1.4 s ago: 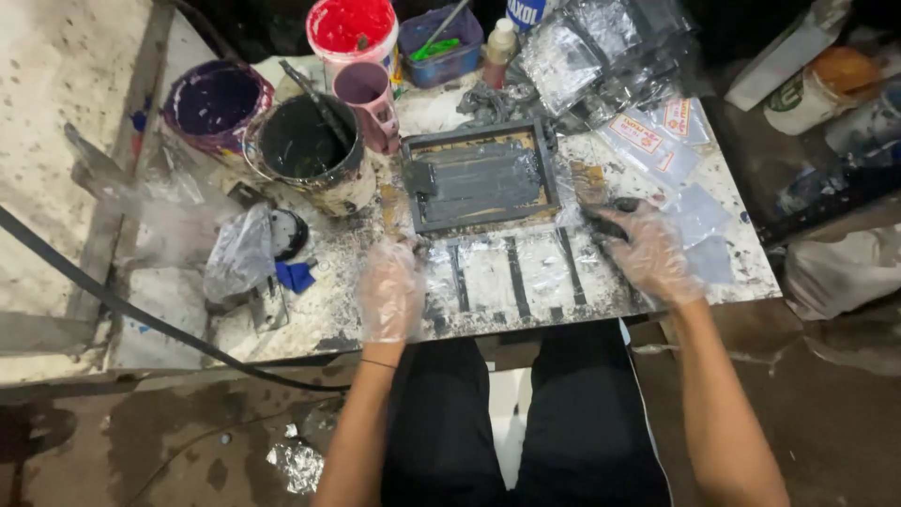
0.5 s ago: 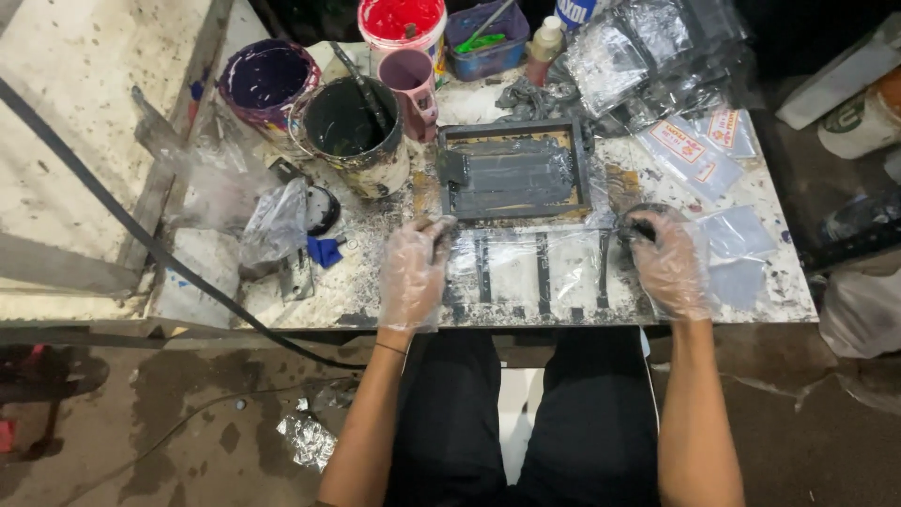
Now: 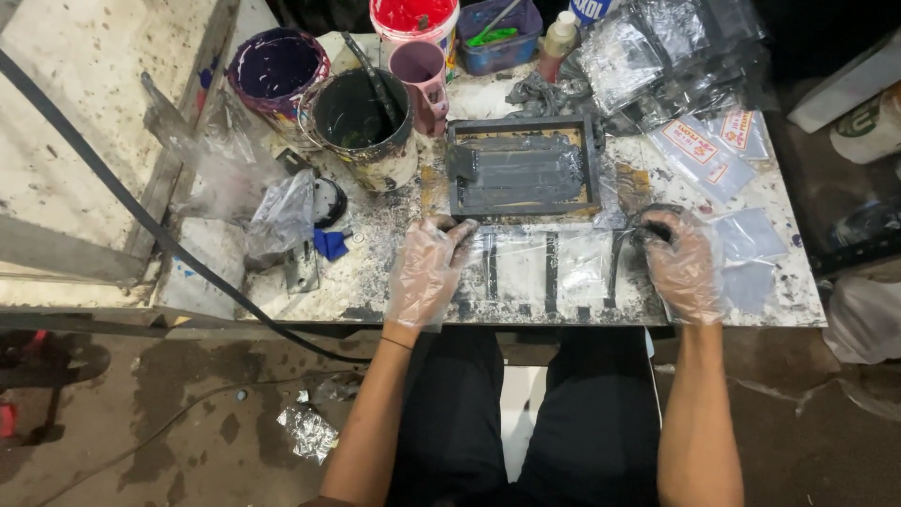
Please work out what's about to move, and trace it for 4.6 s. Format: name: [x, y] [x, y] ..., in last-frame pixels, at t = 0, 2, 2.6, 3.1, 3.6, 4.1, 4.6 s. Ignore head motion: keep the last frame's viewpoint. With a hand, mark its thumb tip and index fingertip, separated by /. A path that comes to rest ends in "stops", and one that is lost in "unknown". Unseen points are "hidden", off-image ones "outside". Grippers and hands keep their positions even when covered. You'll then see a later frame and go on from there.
plastic strip with black stripes: [549, 268] [654, 178] [705, 16] [668, 31] stops
left hand: [463, 253]/[473, 231] [534, 163]/[535, 132] [626, 15]/[602, 16] outside [658, 141]/[652, 130] [429, 280]/[423, 259] [401, 273]/[384, 265]
right hand: [643, 252]/[631, 228] [823, 149]/[802, 130] outside outside [822, 176]/[819, 155] [742, 300]/[734, 279] [732, 302]/[718, 284]

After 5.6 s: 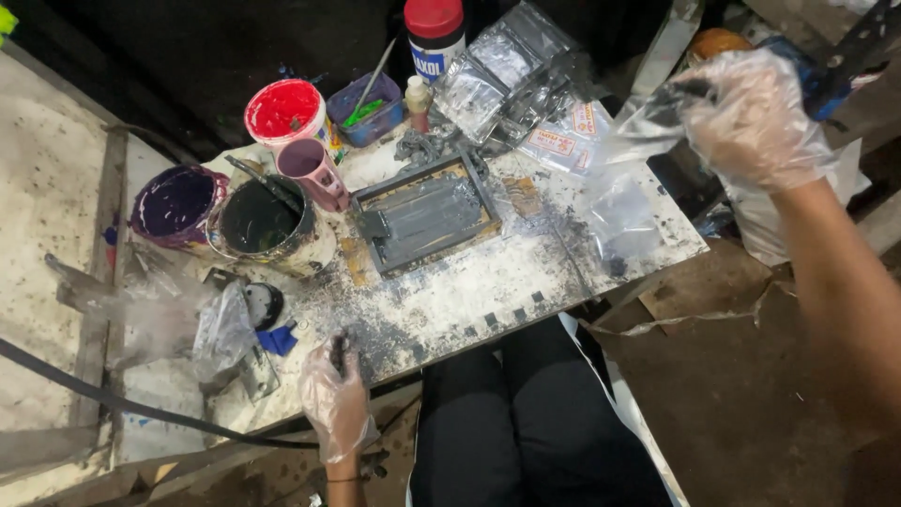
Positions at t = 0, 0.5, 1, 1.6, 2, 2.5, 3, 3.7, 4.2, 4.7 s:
clear plastic strip: [633, 148] [655, 80] [584, 173] [489, 294] [486, 289] [487, 290] [488, 291] [468, 299] [467, 303] [442, 302]
clear plastic strip: hidden hidden hidden hidden hidden hidden hidden [468, 293] [586, 248] [704, 176]
left hand: [339, 363]/[338, 345] [327, 379]/[347, 357] [339, 355]/[330, 346] [386, 322]/[398, 316] [404, 320]/[409, 318] [424, 327]/[417, 318] [421, 332]/[413, 322] [405, 323]/[405, 317] [338, 351]/[365, 333] [298, 368]/[351, 353]
right hand: [693, 98]/[665, 98] [805, 27]/[818, 62] [591, 129]/[570, 133] [424, 338]/[409, 316] [454, 326]/[444, 309] [429, 339]/[427, 325] [440, 328]/[440, 315] [517, 272]/[515, 260] [722, 207]/[721, 200] [724, 117]/[722, 163]

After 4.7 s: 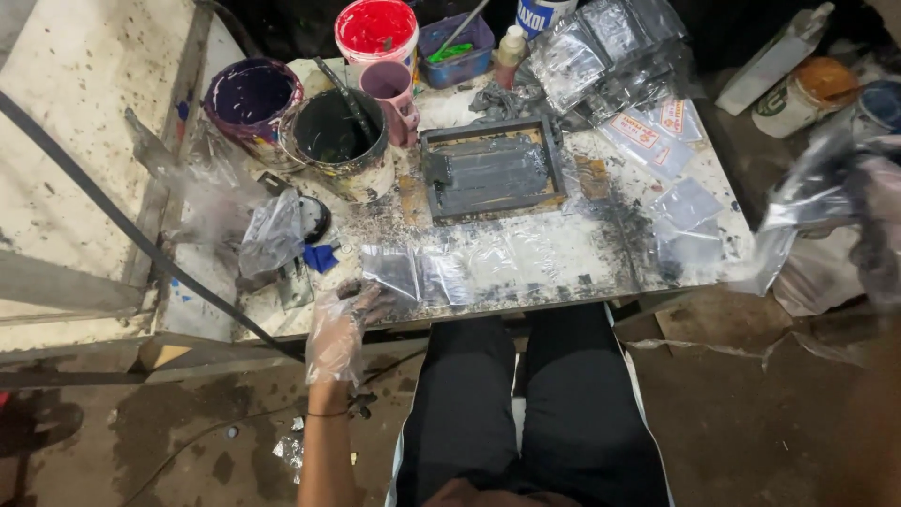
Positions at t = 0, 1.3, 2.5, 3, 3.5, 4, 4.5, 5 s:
clear plastic strip: [479, 265] [474, 263] [502, 256] [478, 264] [479, 259] [482, 261] [497, 257] [512, 252]
clear plastic strip: [802, 197] [626, 191] stops
clear plastic strip: hidden hidden [494, 259] [548, 241] [648, 174] [643, 163] [657, 140] [646, 140]
left hand: [325, 293]/[378, 291] [361, 294]/[372, 290] [446, 310]/[434, 297] [394, 284]/[387, 283] [376, 285]/[380, 286] [364, 299]/[368, 289] [390, 280]/[404, 291] [426, 246]/[428, 248]
right hand: [835, 143]/[819, 190] [734, 141]/[771, 100] [435, 293]/[441, 280] [588, 228]/[588, 213] [699, 151]/[691, 133] [695, 135]/[684, 111] [739, 104]/[733, 100] [715, 150]/[672, 161]

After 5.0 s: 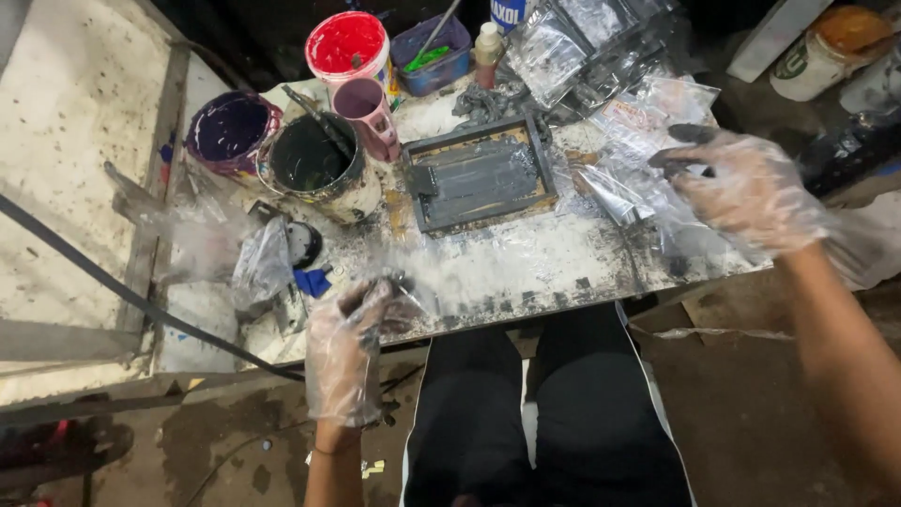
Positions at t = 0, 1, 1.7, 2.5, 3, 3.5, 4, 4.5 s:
left hand: [391, 279]/[400, 277] [386, 271]/[414, 255] [400, 302]/[395, 301] [401, 301]/[393, 295] [387, 292]/[380, 266] [412, 296]/[404, 260] [408, 295]/[407, 262] [409, 288]/[406, 255]
right hand: [713, 138]/[665, 154] [623, 285]/[533, 268] [595, 264]/[590, 245] [585, 247]/[589, 229] [587, 239]/[593, 223] [568, 279]/[566, 242] [579, 267]/[577, 238] [556, 283]/[558, 246]

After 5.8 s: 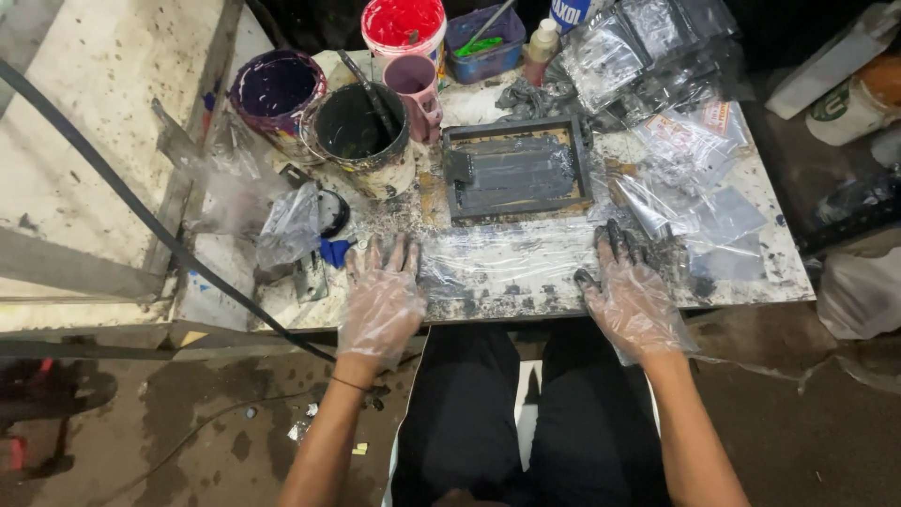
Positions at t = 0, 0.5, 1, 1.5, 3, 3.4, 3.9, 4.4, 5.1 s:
screen printing frame: [517, 170] [517, 170] [517, 168] [520, 181] [466, 273] stops
small inky squeegee: [458, 165] [458, 165] [458, 165] [458, 165] [458, 165] [433, 223] [464, 215] [463, 245] [466, 250]
clear plastic strip: [510, 259] [501, 255] [484, 234] stops
left hand: [423, 291]/[419, 241] [413, 317]/[420, 289] [392, 296]/[394, 286] [370, 294]/[380, 267] [421, 250]/[410, 225] [417, 252]/[406, 227] [420, 262]/[411, 222] stops
right hand: [587, 293]/[606, 250] [573, 228]/[584, 208] [529, 119]/[538, 118] [576, 147]/[581, 144] [481, 257]/[477, 230] [459, 226]/[462, 214] [494, 218]/[480, 205] [485, 248]/[488, 245] [489, 253]/[480, 239]

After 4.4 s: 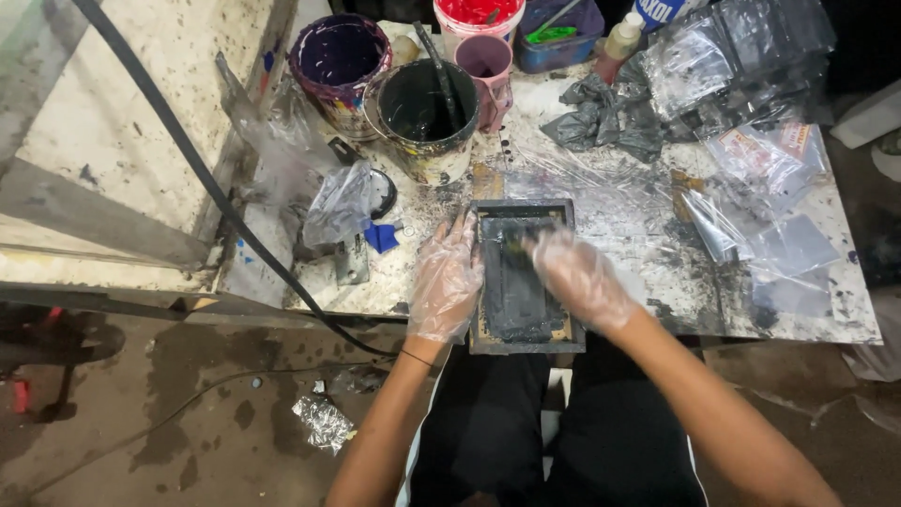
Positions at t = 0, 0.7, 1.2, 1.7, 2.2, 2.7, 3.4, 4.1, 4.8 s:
small inky squeegee: [518, 245] [526, 253] [521, 316] [521, 271] [535, 252] [526, 258] [531, 322] [515, 221] [522, 311]
right hand: [535, 249]/[538, 246] [543, 256]/[533, 240] [557, 311]/[536, 289] [544, 276]/[534, 262] [565, 261]/[565, 243] [538, 285]/[530, 263] [566, 330]/[559, 315] [530, 254]/[517, 240] [535, 310]/[529, 290]

